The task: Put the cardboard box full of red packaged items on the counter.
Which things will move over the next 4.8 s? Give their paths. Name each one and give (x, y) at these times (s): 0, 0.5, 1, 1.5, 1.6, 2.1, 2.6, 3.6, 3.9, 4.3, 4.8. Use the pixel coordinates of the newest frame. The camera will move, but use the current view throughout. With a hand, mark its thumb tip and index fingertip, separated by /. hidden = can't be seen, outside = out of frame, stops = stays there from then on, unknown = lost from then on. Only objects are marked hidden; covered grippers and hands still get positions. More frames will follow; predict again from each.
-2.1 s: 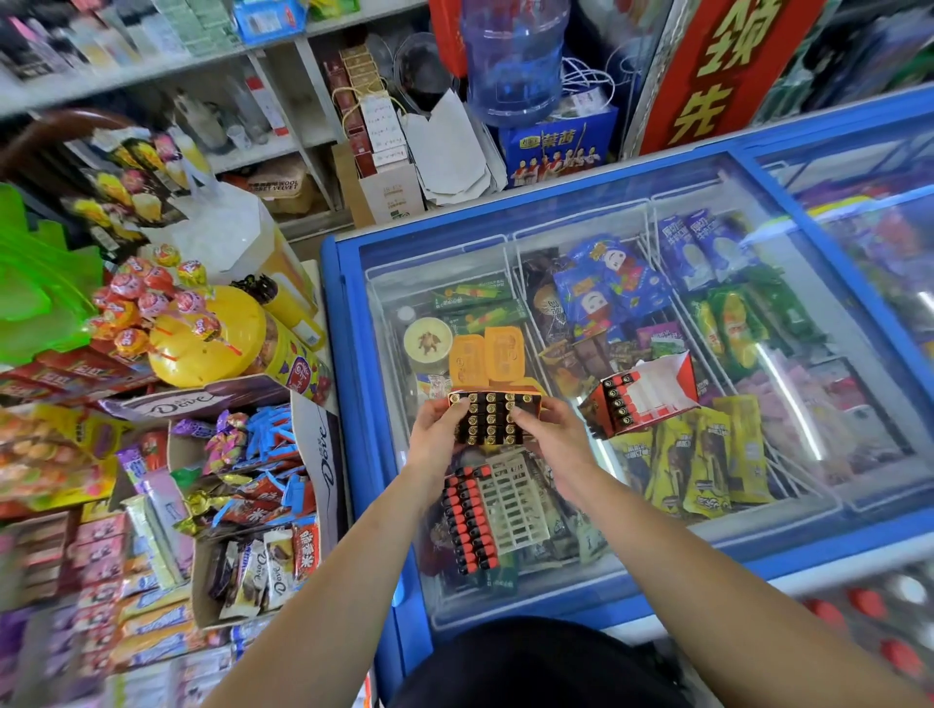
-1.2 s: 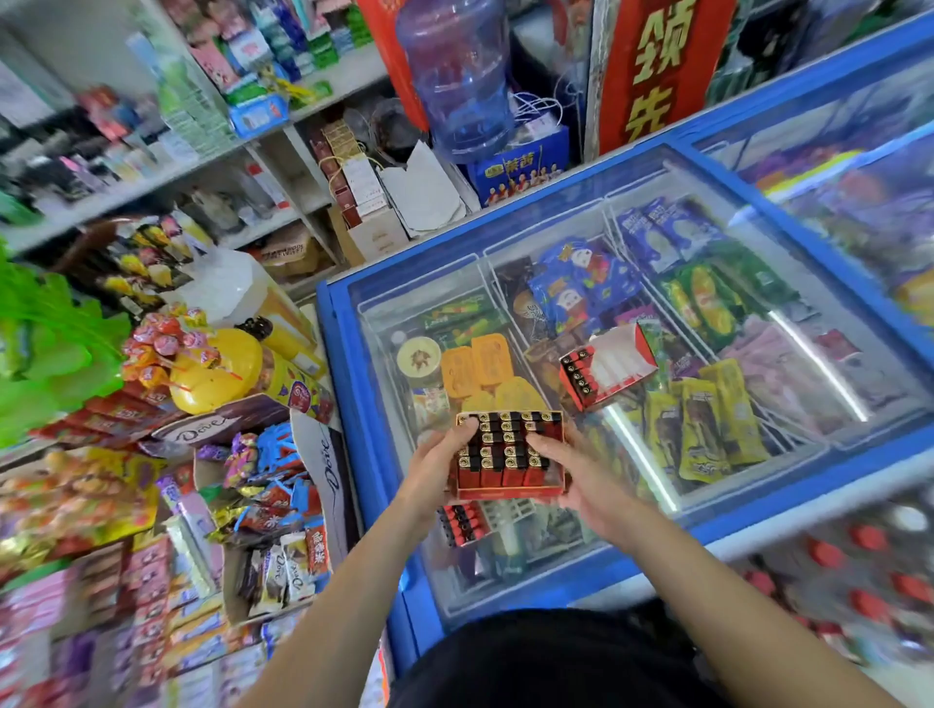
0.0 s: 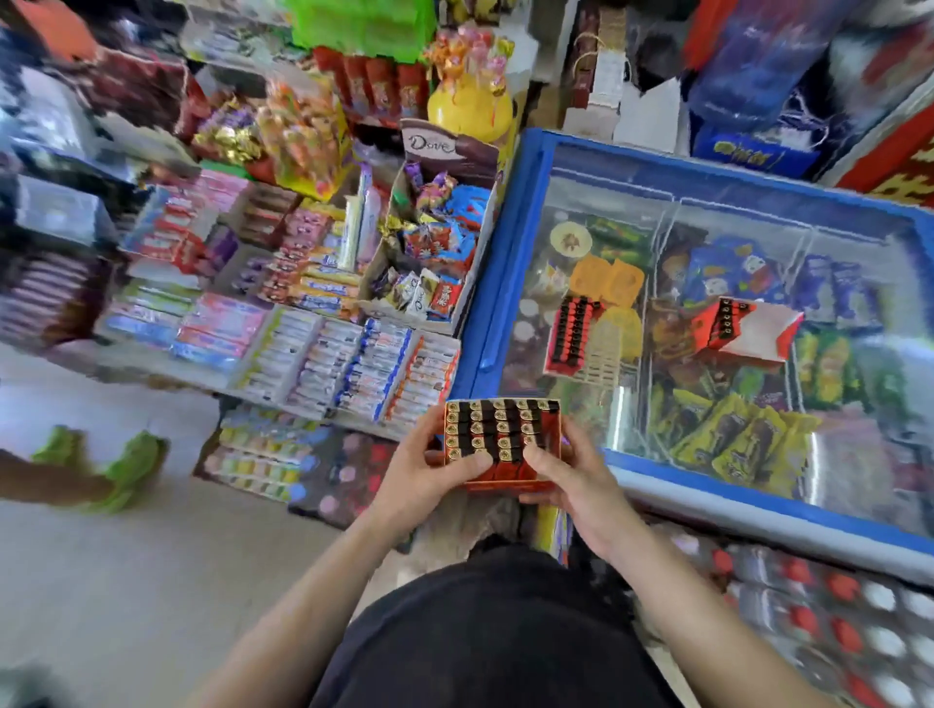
full red box of lighters: (502, 442) (395, 530) (263, 594) (126, 601) (108, 599) (39, 484) (38, 298) (92, 10) (137, 5) (182, 24) (184, 30)
left hand: (492, 457)/(478, 410) (354, 582)/(340, 521) (214, 653)/(188, 613) outside/(7, 638) outside outside outside outside outside outside (135, 15)/outside
right hand: (522, 452)/(530, 414) (397, 561)/(412, 492) (253, 604)/(249, 543) (59, 625)/(84, 565) (46, 620)/(62, 570) outside outside outside (79, 17)/outside (123, 31)/(161, 10) (139, 42)/outside

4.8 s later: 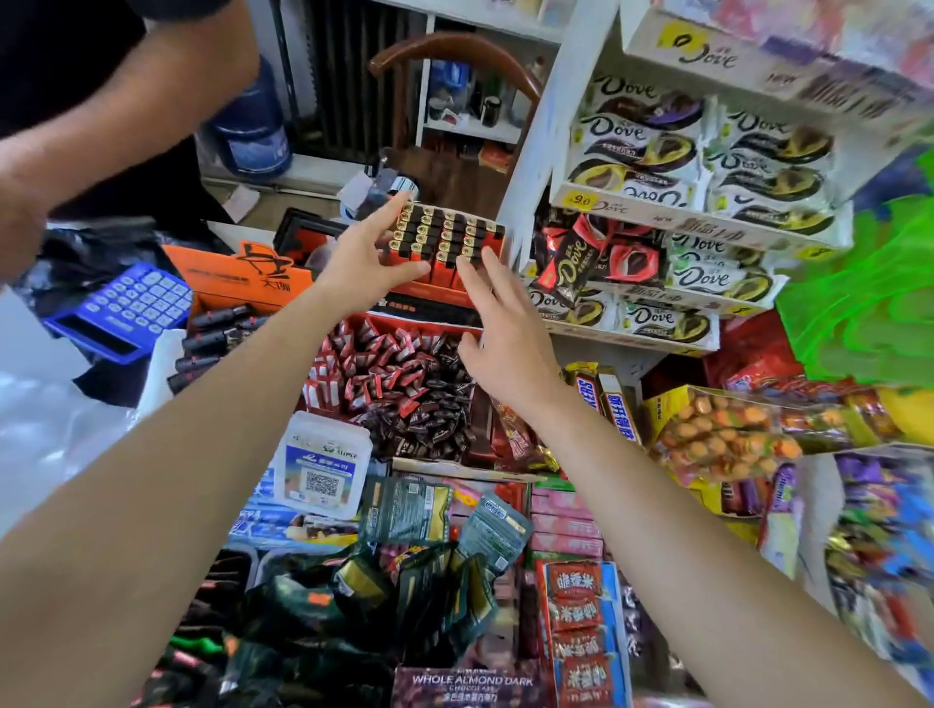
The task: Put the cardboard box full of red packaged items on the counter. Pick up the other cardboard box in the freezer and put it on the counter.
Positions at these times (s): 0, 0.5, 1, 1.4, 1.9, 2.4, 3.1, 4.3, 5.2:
left hand: (425, 269)/(406, 197) (426, 278)/(396, 205) (590, 586)/(593, 565) outside outside outside outside outside outside
right hand: (472, 332)/(467, 256) (486, 355)/(485, 285) (666, 657)/(662, 629) outside outside outside outside outside outside

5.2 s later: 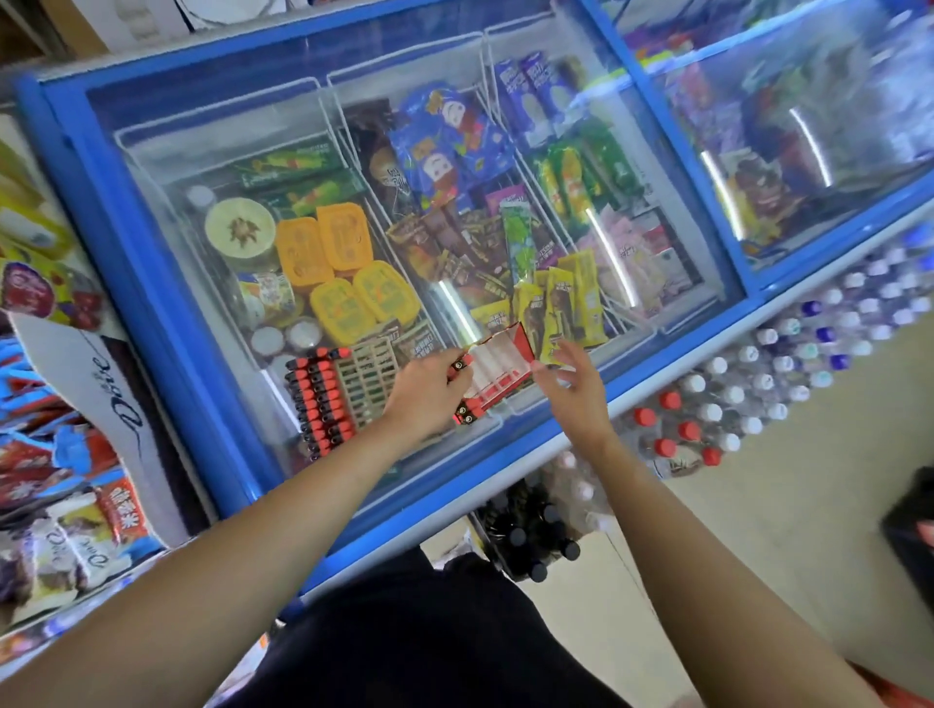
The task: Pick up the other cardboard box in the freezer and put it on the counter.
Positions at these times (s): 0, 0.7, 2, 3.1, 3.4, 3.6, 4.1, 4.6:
mostly empty red and white box: (490, 374) (507, 408) outside outside hidden hidden hidden hidden
left hand: (468, 363)/(470, 360) (477, 385)/(480, 383) outside outside unknown
right hand: (535, 363)/(556, 340) (566, 391)/(542, 383) outside outside outside outside unknown

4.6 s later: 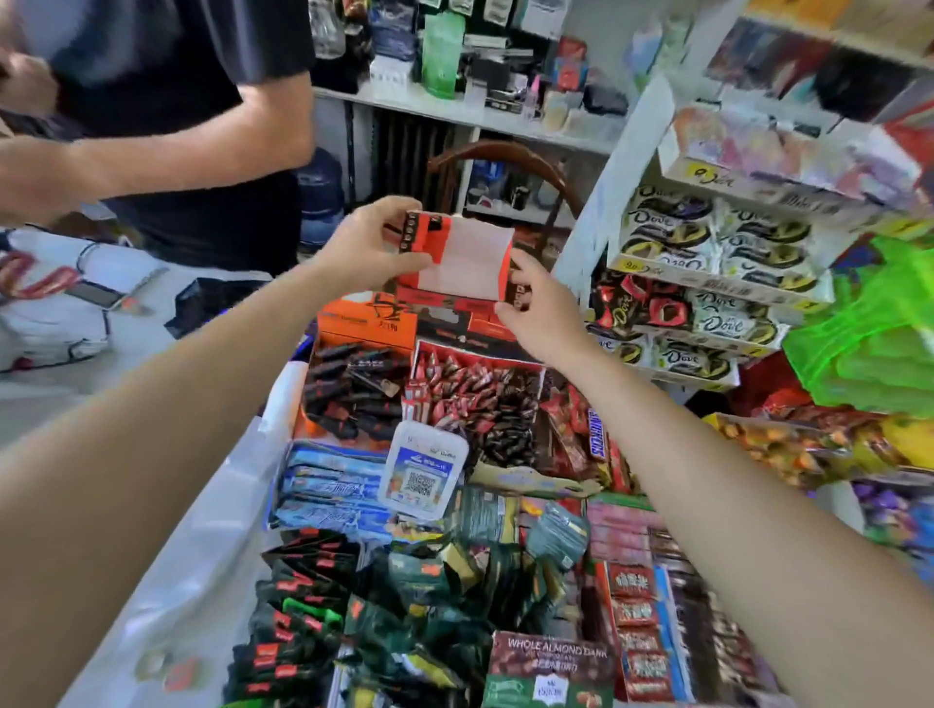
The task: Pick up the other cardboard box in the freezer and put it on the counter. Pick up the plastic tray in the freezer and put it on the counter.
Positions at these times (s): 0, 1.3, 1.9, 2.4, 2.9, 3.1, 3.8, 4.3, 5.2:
mostly empty red and white box: (457, 260) (441, 282) stops
left hand: (428, 264)/(416, 214) (444, 295)/(445, 271) outside outside outside outside outside outside outside
right hand: (498, 303)/(511, 247) (500, 352)/(495, 320) outside outside outside outside outside outside outside

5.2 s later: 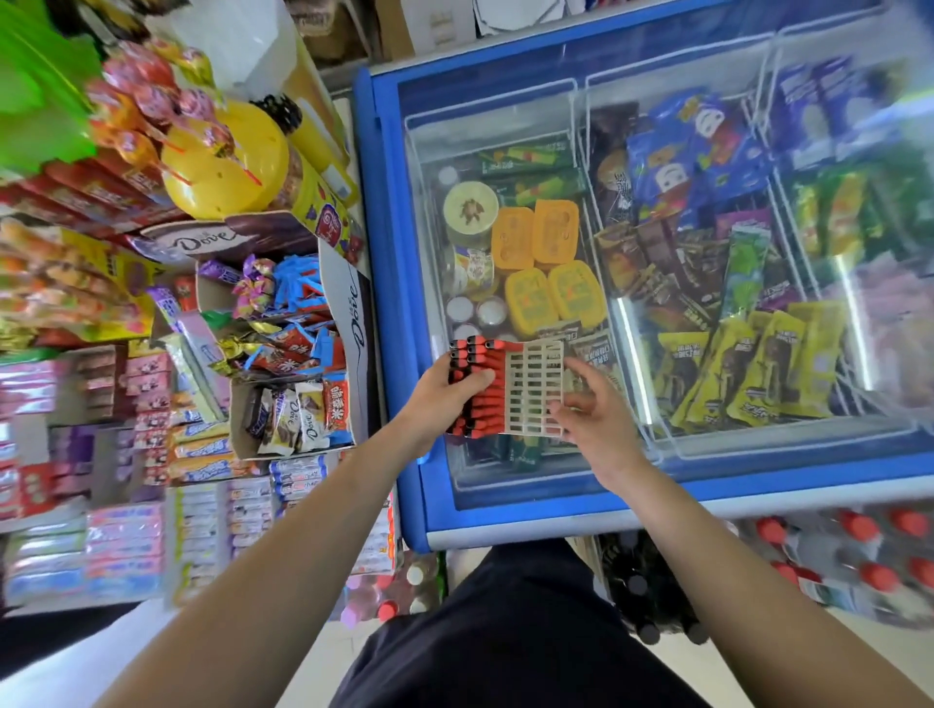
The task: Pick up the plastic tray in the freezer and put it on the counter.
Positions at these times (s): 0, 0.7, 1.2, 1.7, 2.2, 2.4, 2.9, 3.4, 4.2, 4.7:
white plastic tray of red lighters: (506, 387) (420, 465) outside outside outside outside outside outside outside outside
left hand: (492, 372)/(487, 365) (376, 519)/(341, 462) outside outside outside outside outside outside outside outside
right hand: (553, 410)/(565, 362) (468, 482)/(467, 431) outside/(222, 706) outside outside outside outside outside outside outside

